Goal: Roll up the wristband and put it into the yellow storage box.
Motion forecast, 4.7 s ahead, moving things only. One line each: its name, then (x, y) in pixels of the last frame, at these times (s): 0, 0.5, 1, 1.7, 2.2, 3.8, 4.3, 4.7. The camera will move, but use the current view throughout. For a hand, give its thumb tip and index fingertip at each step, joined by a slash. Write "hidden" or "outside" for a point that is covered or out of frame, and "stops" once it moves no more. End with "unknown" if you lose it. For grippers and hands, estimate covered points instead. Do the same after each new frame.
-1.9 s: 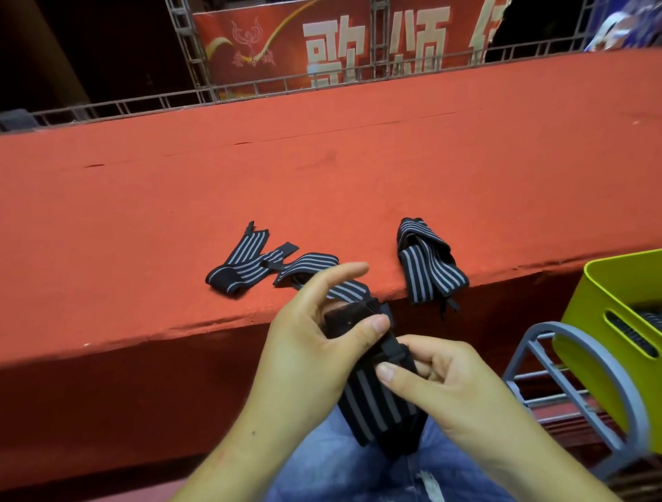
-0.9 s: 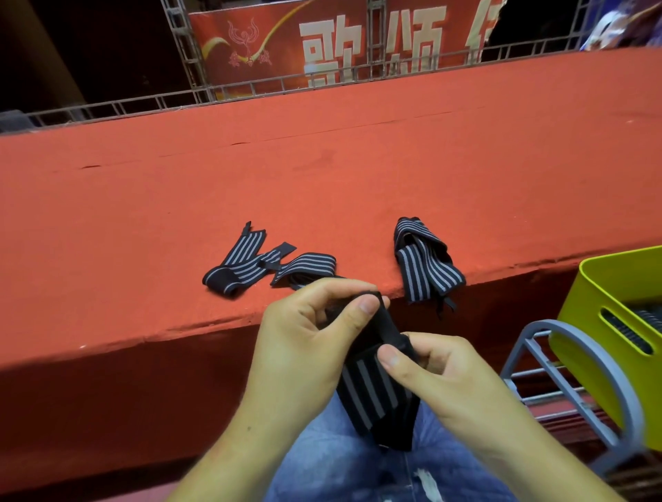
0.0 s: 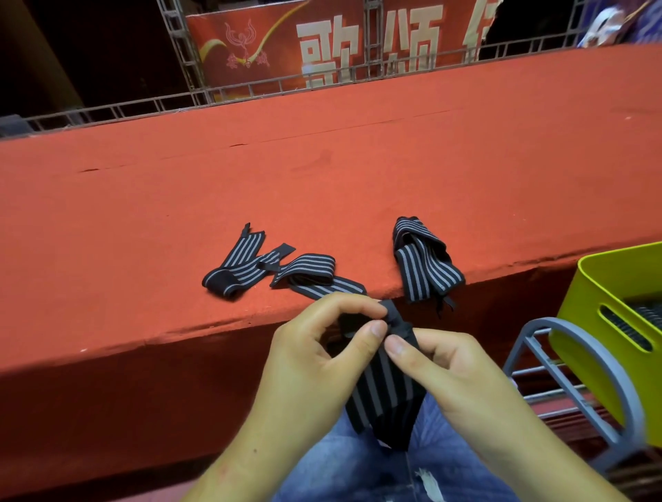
black wristband with gray stripes: (383, 378) (383, 381) (378, 372) (401, 364) (401, 357) hidden hidden hidden
left hand: (379, 329)/(383, 315) (380, 335)/(387, 310) (367, 317)/(376, 292) (373, 340)/(402, 313) (394, 334)/(368, 273) unknown
right hand: (385, 332)/(374, 362) (395, 327)/(374, 345) (388, 325)/(379, 363) (430, 289)/(386, 302) (422, 306)/(389, 303) unknown

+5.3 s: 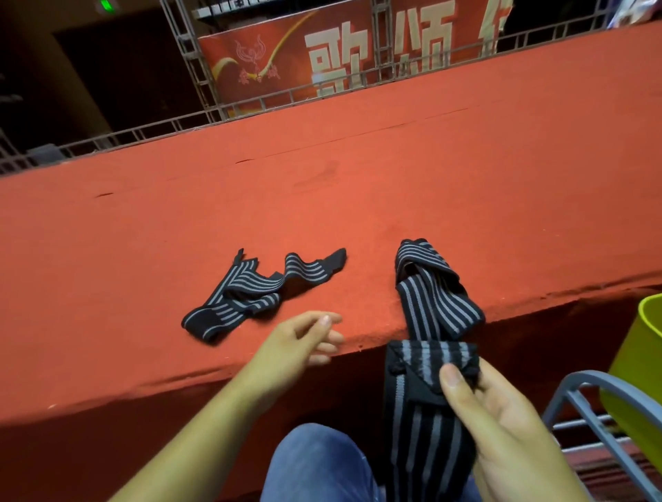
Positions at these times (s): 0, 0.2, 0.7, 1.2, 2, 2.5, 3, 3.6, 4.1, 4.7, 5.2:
black wristband with gray stripes: (427, 409) (396, 426) (357, 466) (383, 375) (384, 330) (377, 365) (337, 408) (352, 401) (384, 394) (390, 400) (380, 397)
left hand: (329, 317)/(339, 322) (362, 369)/(384, 364) (329, 429)/(331, 404) (350, 431)/(364, 428) (379, 295)/(370, 276) (368, 334)/(360, 314) (326, 378)/(322, 352) (316, 389)/(351, 361) (386, 383)/(385, 345) (382, 385)/(386, 358) (364, 375)/(364, 347)
right hand: (445, 392)/(413, 343) (404, 397)/(382, 376) (365, 404)/(344, 392) (398, 280)/(365, 279) (386, 280)/(375, 277) (377, 323)/(371, 336) (337, 371)/(344, 393) (356, 383)/(334, 359) (385, 373)/(372, 356) (397, 381)/(380, 367) (391, 377)/(383, 408)

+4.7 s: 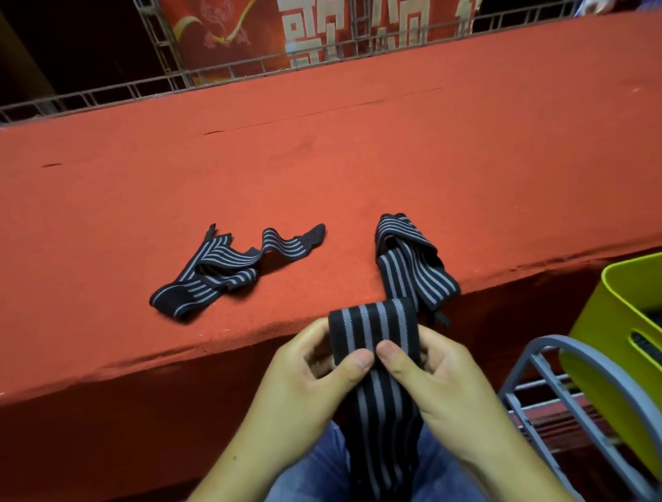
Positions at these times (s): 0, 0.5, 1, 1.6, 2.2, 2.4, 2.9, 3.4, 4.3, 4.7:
black wristband with gray stripes: (375, 367) (366, 364) (382, 371) (381, 369) (376, 362) (381, 361) (380, 362) (372, 350) (383, 362) (379, 362)
left hand: (368, 353)/(371, 327) (350, 343)/(350, 316) (355, 351)/(359, 317) (337, 329)/(346, 297) (363, 343)/(348, 292) (374, 359)/(369, 319) (371, 364)/(366, 332) (357, 345)/(344, 304) (382, 365)/(349, 296) (371, 355)/(335, 288)
right hand: (383, 348)/(365, 336) (377, 344)/(367, 377) (413, 346)/(372, 350) (384, 351)/(366, 331) (371, 352)/(359, 332) (376, 349)/(367, 337) (377, 354)/(363, 337) (386, 341)/(365, 374) (392, 361)/(367, 338) (383, 348)/(365, 328)

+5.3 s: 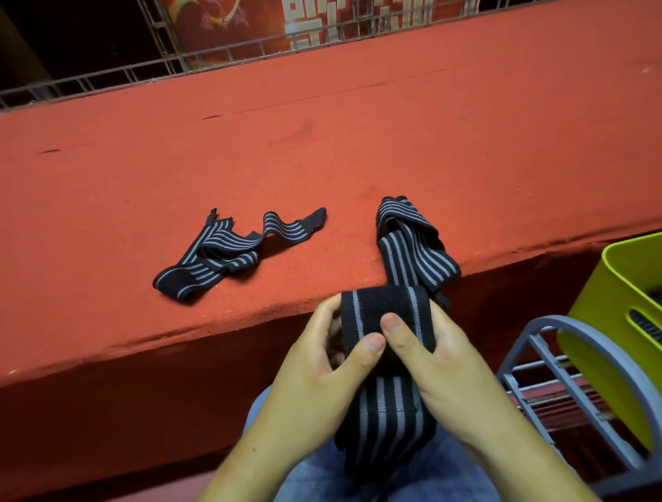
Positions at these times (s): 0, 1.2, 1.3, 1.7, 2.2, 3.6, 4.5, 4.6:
left hand: (380, 339)/(372, 299) (365, 329)/(351, 286) (363, 329)/(349, 284) (368, 341)/(367, 304) (375, 340)/(351, 270) (380, 344)/(364, 299) (365, 368)/(367, 310) (359, 383)/(376, 315)
right hand: (387, 319)/(375, 305) (386, 318)/(356, 316) (384, 314)/(356, 319) (411, 311)/(361, 306) (394, 351)/(370, 312) (395, 310)/(368, 313) (400, 304)/(367, 302) (395, 300)/(372, 301)

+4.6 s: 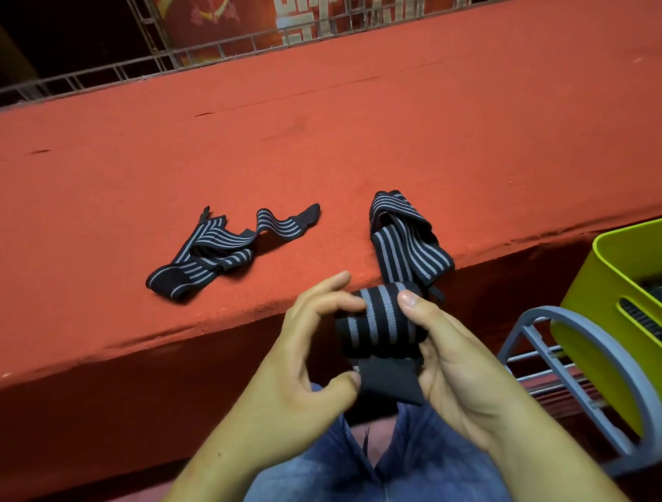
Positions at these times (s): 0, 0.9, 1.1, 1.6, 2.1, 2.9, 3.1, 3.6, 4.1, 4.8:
black wristband with gray stripes: (381, 325) (387, 323) (388, 320) (391, 321) (391, 321) (362, 328) (366, 323) (431, 268) (627, 207) outside
left hand: (354, 378)/(368, 309) (377, 354)/(366, 347) (378, 360)/(373, 345) (387, 386)/(372, 364) (382, 364)/(360, 361) (363, 322)/(342, 295) (366, 325)/(350, 283) (428, 291)/(407, 230) (630, 227)/(583, 159) outside
right hand: (387, 294)/(365, 295) (403, 304)/(368, 300) (407, 301)/(377, 293) (411, 298)/(384, 291) (404, 309)/(390, 294) (361, 346)/(367, 302) (368, 363)/(367, 307) (424, 308)/(428, 227) (601, 258)/(581, 229) outside

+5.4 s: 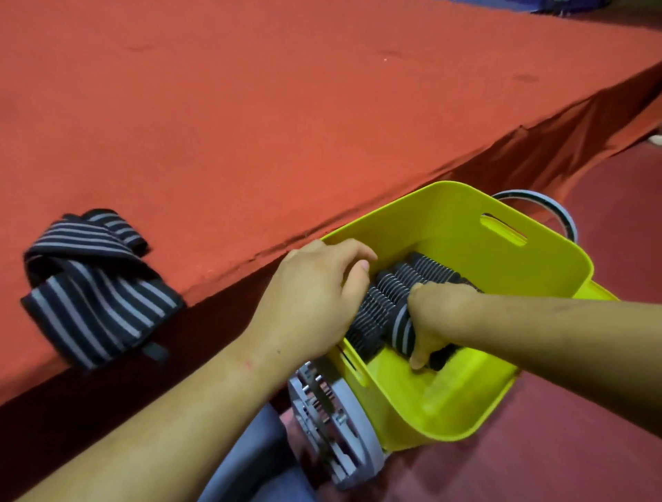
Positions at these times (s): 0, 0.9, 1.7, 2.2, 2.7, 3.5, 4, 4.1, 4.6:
black wristband with gray stripes: (412, 333) (418, 345) (422, 341) (390, 345) (390, 345) hidden hidden hidden hidden
black wristband with gray stripes: (95, 290) (95, 290) (95, 290) (95, 290) (95, 291) (68, 305) (43, 265) (41, 262) (53, 264)
left hand: (364, 260)/(374, 254) (362, 260)/(374, 260) (359, 263)/(375, 256) (198, 282)/(210, 268) (68, 324)/(33, 290) (0, 322)/(8, 287) outside outside outside
right hand: (409, 373)/(423, 304) (415, 357)/(436, 345) (412, 323)/(442, 309) (230, 255)/(249, 267) (117, 287)/(126, 244) (76, 264)/(47, 241) (98, 244)/(85, 234) (94, 244)/(83, 232) (77, 256)/(71, 247)

